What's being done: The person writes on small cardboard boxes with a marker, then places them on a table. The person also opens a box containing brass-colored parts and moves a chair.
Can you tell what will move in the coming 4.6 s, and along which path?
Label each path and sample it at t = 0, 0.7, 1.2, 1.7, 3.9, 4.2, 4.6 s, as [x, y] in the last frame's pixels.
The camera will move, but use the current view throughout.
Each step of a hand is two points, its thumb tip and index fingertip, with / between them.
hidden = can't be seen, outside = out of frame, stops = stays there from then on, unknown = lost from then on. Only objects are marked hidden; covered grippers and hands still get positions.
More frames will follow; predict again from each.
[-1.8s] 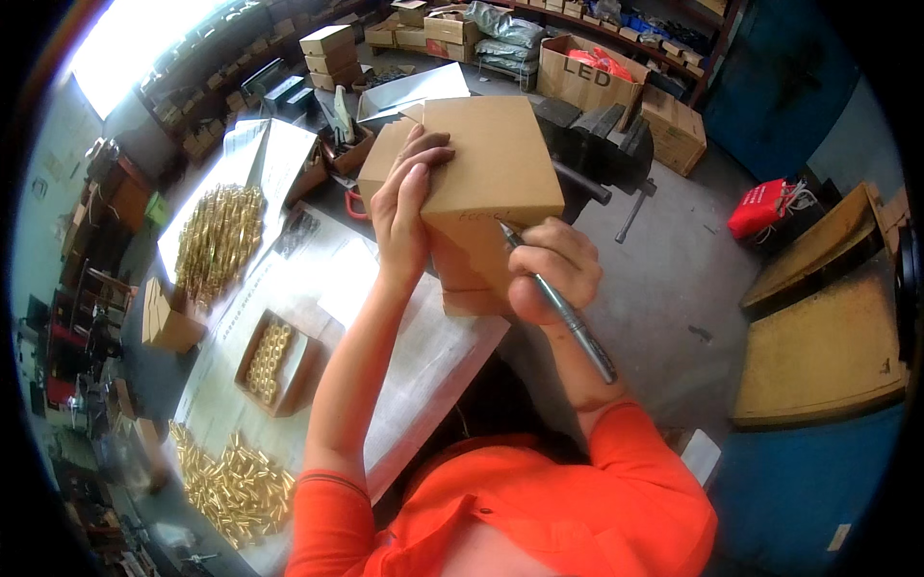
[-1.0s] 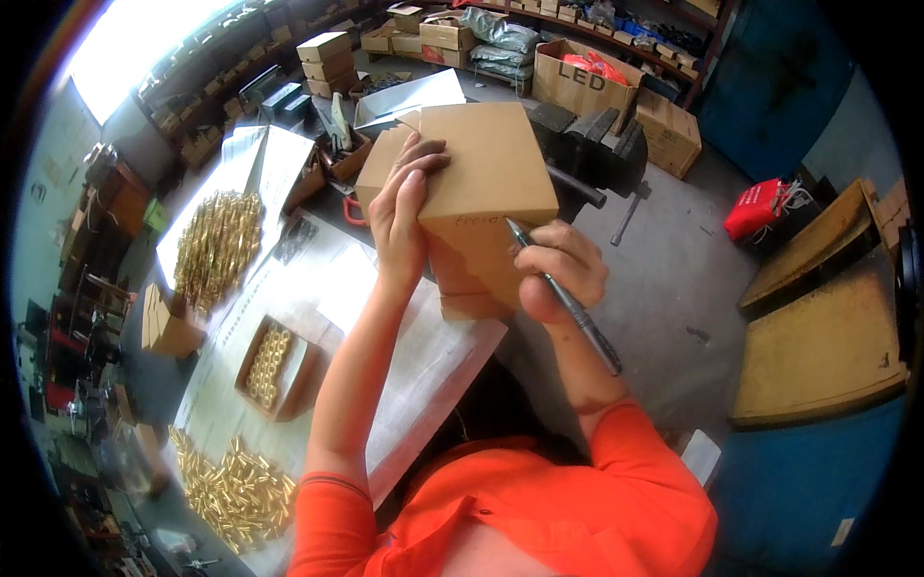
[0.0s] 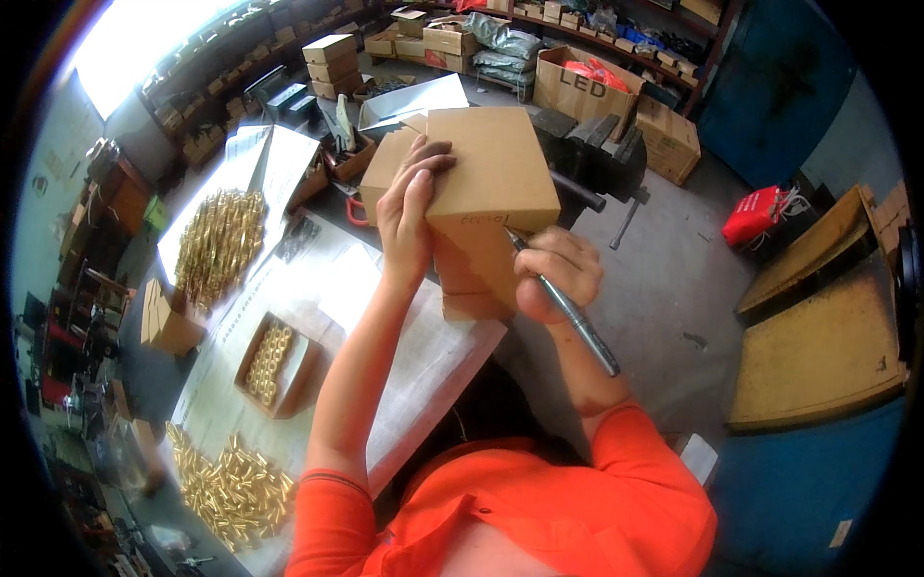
silver and black marker pen: [564, 304] [540, 304] [542, 312] [555, 305] [614, 309] [528, 352] [404, 295]
right hand: [522, 283]/[526, 263] [499, 284]/[501, 266] [493, 286]/[502, 272] [509, 276]/[515, 268] [588, 319]/[561, 300] [485, 339]/[479, 344] [389, 311]/[383, 312]

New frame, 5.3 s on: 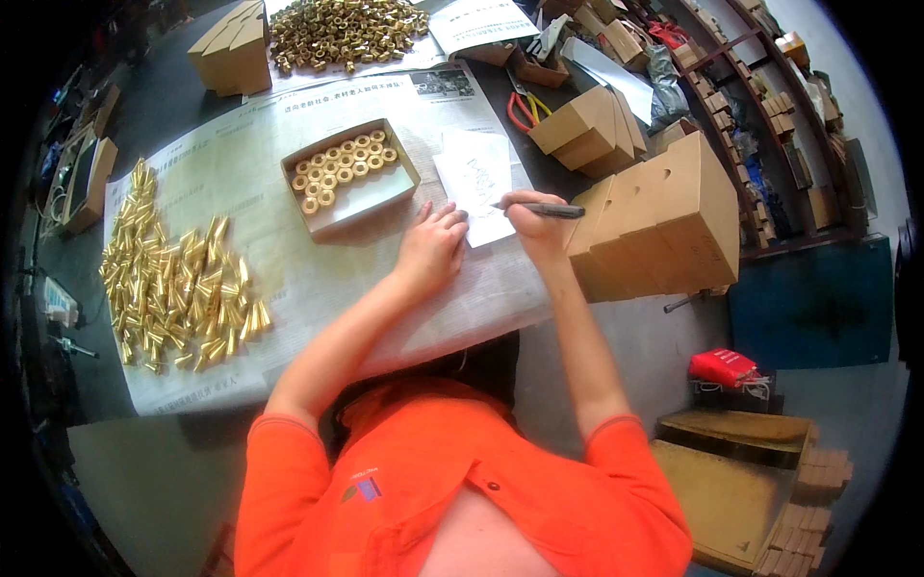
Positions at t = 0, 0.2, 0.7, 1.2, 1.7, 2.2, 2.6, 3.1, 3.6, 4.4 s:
silver and black marker pen: [541, 209] [518, 204] [538, 229] [763, 298] [734, 232] [735, 246] [741, 253] [622, 254] [520, 250] [526, 279]
small closed cardboard box: [707, 213] [707, 213] [707, 213] [707, 213] [688, 214] [685, 231] [712, 259] [581, 347] [401, 274] [398, 287]
left hand: [460, 242]/[464, 227] [462, 241]/[467, 228] [460, 240]/[465, 229] [586, 180]/[586, 170] [692, 148]/[678, 131] [627, 206]/[663, 165] [664, 260]/[707, 227] [532, 350]/[535, 291] [403, 311]/[361, 251] [400, 327]/[356, 261]
right hand: [512, 212]/[504, 209] [499, 208]/[492, 205] [507, 232]/[508, 231] [748, 268]/[756, 260] [720, 204]/[729, 199] [728, 216]/[727, 204] [732, 231]/[727, 219] [621, 236]/[583, 233] [493, 230]/[475, 221] [464, 284]/[456, 288]

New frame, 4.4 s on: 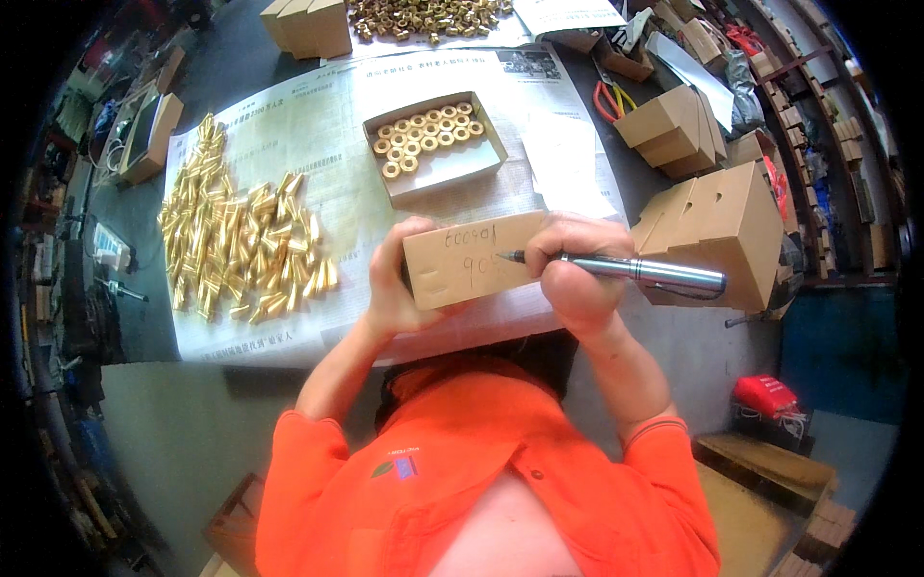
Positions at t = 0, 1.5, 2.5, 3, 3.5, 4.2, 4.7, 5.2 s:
silver and black marker pen: [612, 268] [618, 266] [600, 263] [605, 263] [602, 269] [602, 267] [600, 270] [593, 265]
right hand: [550, 266]/[540, 268] [543, 267]/[545, 269] [540, 268]/[528, 267] [537, 265]/[527, 265] [541, 273]/[529, 272] [537, 267]/[525, 265] [529, 267]/[518, 265] [534, 267]/[515, 264]

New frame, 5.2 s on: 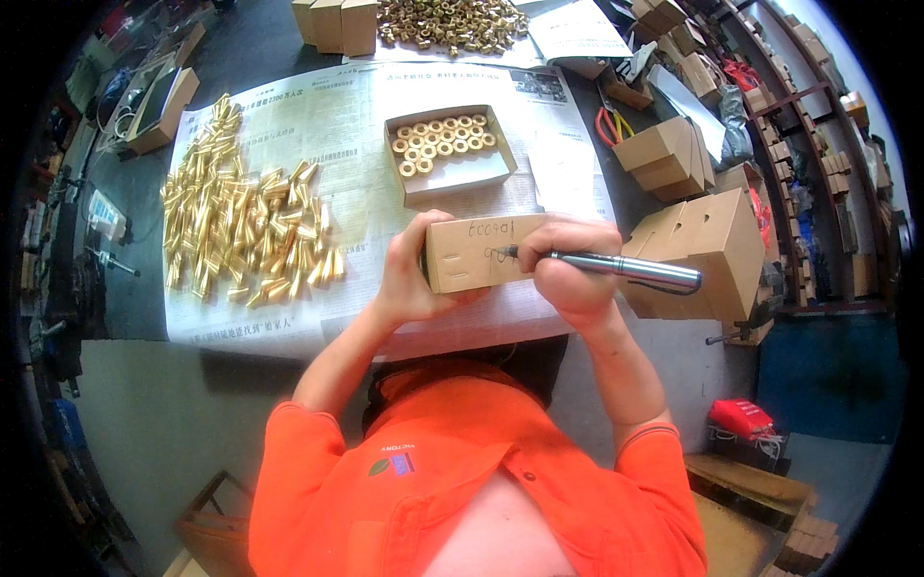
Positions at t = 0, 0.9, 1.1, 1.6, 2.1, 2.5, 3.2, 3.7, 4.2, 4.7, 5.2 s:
silver and black marker pen: [599, 264] [614, 245] [601, 245] [652, 249] [557, 166] [511, 146] [529, 196] [534, 205] [502, 186] [491, 178] [453, 186]
small closed cardboard box: [493, 254] [492, 255] [491, 254] [494, 249] [493, 242] [495, 244] [493, 250] [491, 264] [451, 215] [446, 219] [463, 200]
open cardboard box of brass parts: [449, 154] [449, 154] [449, 154] [449, 154] [449, 154] [447, 152] [411, 102] stops
right hand: [547, 263]/[529, 260] [560, 244]/[543, 240] [551, 242]/[534, 240] [614, 246]/[596, 243] [550, 195]/[516, 178] [514, 154]/[470, 162] [540, 231]/[511, 208] [541, 244]/[510, 229] [511, 210]/[484, 191] [499, 201]/[467, 193] [485, 205]/[466, 177]

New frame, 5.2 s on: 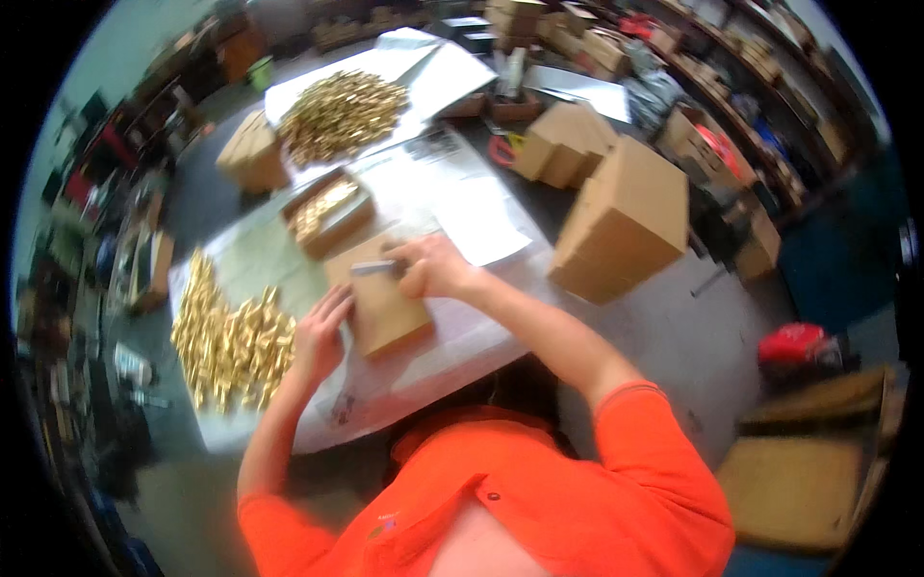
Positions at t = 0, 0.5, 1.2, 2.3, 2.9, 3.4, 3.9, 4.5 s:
silver and black marker pen: [381, 267] [705, 234] [676, 198] [764, 222] [751, 221] stops
small closed cardboard box: [640, 202] [640, 202] [634, 240] [660, 184] stops
left hand: [333, 324]/[351, 298] [552, 257]/[578, 203] [597, 241]/[615, 215] [644, 210]/[643, 160] [639, 209]/[641, 159] stops
right hand: [411, 272]/[390, 255] [721, 258]/[709, 227] [672, 231]/[648, 206] [750, 191]/[712, 184] [729, 189]/[700, 183] [731, 195]/[707, 192] [743, 197]/[706, 189] [727, 193]/[709, 189]

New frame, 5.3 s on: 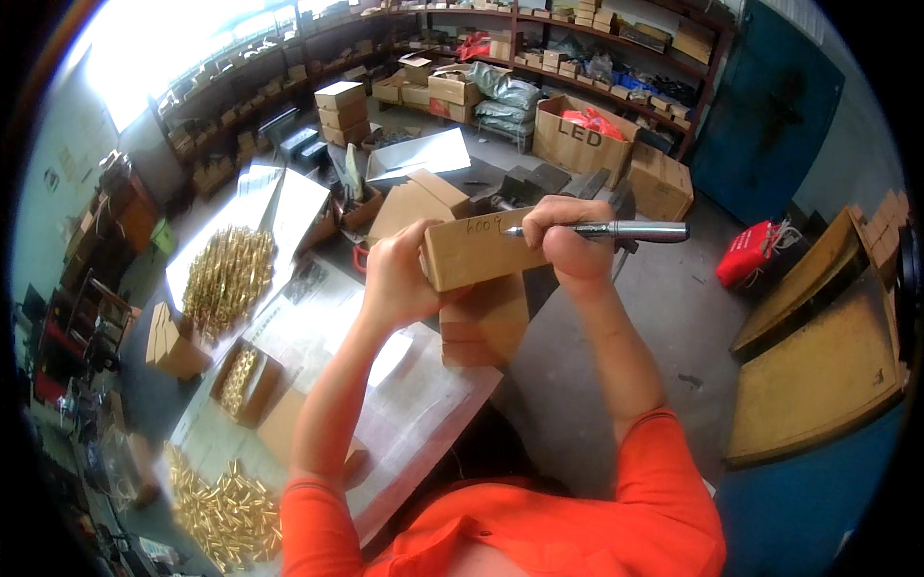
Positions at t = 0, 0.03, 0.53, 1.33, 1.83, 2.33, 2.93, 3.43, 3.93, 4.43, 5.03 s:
silver and black marker pen: [598, 231] [598, 231] [599, 233] [619, 251] [609, 250] [599, 266] [598, 257] [607, 244] [611, 244] [611, 244] [625, 231]
right hand: [547, 227]/[530, 233] [551, 227]/[532, 234] [546, 222]/[536, 230] [577, 245]/[555, 239] [562, 236]/[545, 235] [543, 255]/[527, 256] [538, 253]/[528, 258] [549, 241]/[538, 251] [558, 241]/[545, 248] [562, 241]/[550, 251] [586, 235]/[571, 249]

